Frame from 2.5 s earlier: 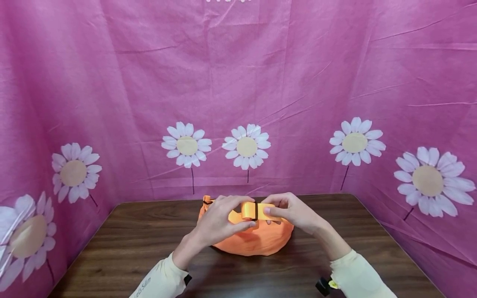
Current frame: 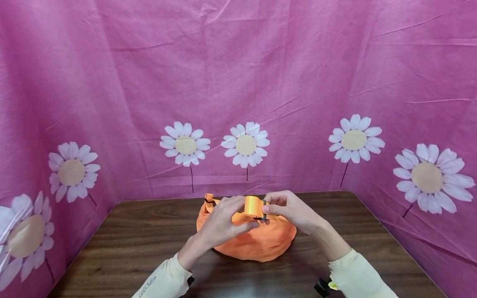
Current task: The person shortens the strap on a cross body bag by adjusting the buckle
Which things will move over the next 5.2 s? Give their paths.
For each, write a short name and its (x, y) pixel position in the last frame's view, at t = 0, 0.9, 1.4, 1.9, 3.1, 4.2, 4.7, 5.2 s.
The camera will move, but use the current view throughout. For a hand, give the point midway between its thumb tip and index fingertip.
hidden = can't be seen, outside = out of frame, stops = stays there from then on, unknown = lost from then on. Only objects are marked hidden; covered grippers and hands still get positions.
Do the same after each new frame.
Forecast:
left hand: (263, 220) (251, 211) (245, 209) (252, 208) (261, 216) (257, 212) (260, 215) (256, 210)
right hand: (268, 215) (282, 200) (289, 193) (278, 200) (270, 214) (273, 209) (267, 212) (272, 208)

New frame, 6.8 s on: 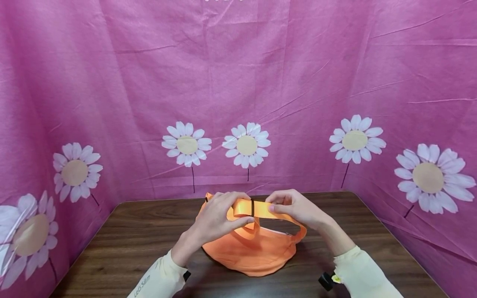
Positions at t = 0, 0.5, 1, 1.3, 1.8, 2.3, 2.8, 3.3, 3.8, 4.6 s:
left hand: (256, 213) (260, 218) (256, 214) (257, 216) (262, 222) (263, 217) (263, 216) (264, 220) (259, 221) (248, 217)
right hand: (272, 211) (267, 214) (273, 214) (273, 214) (266, 218) (265, 223) (270, 214) (269, 214) (277, 206) (290, 196)

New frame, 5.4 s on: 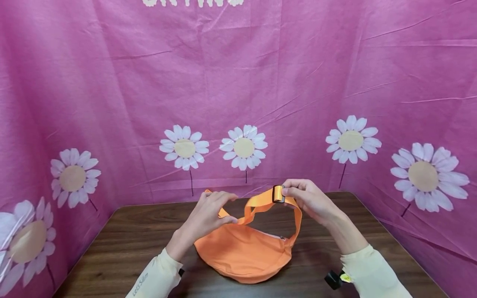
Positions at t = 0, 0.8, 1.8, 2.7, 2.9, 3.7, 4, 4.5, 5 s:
left hand: (241, 213) (264, 221) (262, 221) (256, 217) (256, 218) (260, 222) (256, 217) (253, 216) (258, 221)
right hand: (286, 196) (266, 220) (268, 222) (269, 218) (270, 218) (264, 222) (266, 218) (268, 218) (263, 221)

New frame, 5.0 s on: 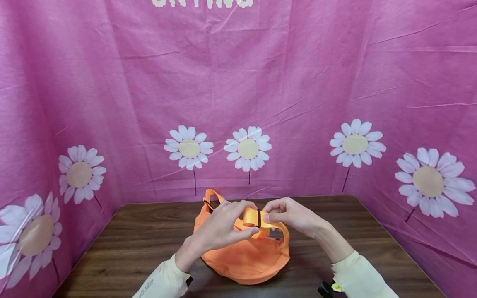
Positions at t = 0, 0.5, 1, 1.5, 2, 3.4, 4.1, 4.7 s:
left hand: (262, 221) (255, 215) (254, 216) (258, 221) (250, 211) (257, 228) (267, 226) (258, 222)
right hand: (268, 222) (271, 218) (274, 218) (268, 222) (270, 218) (265, 222) (270, 220) (278, 213)

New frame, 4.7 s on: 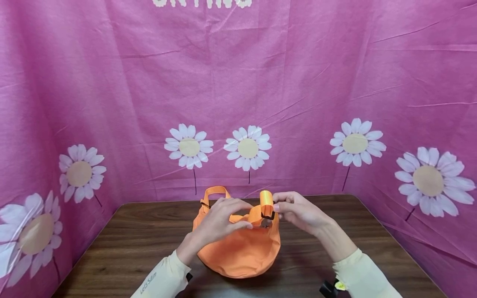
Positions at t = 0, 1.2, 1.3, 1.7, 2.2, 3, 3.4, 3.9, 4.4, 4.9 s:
left hand: (257, 221) (237, 212) (235, 210) (231, 209) (238, 212) (263, 220) (258, 213) (259, 220) (260, 218) (254, 212)
right hand: (277, 212) (287, 201) (288, 200) (289, 198) (283, 203) (266, 217) stops

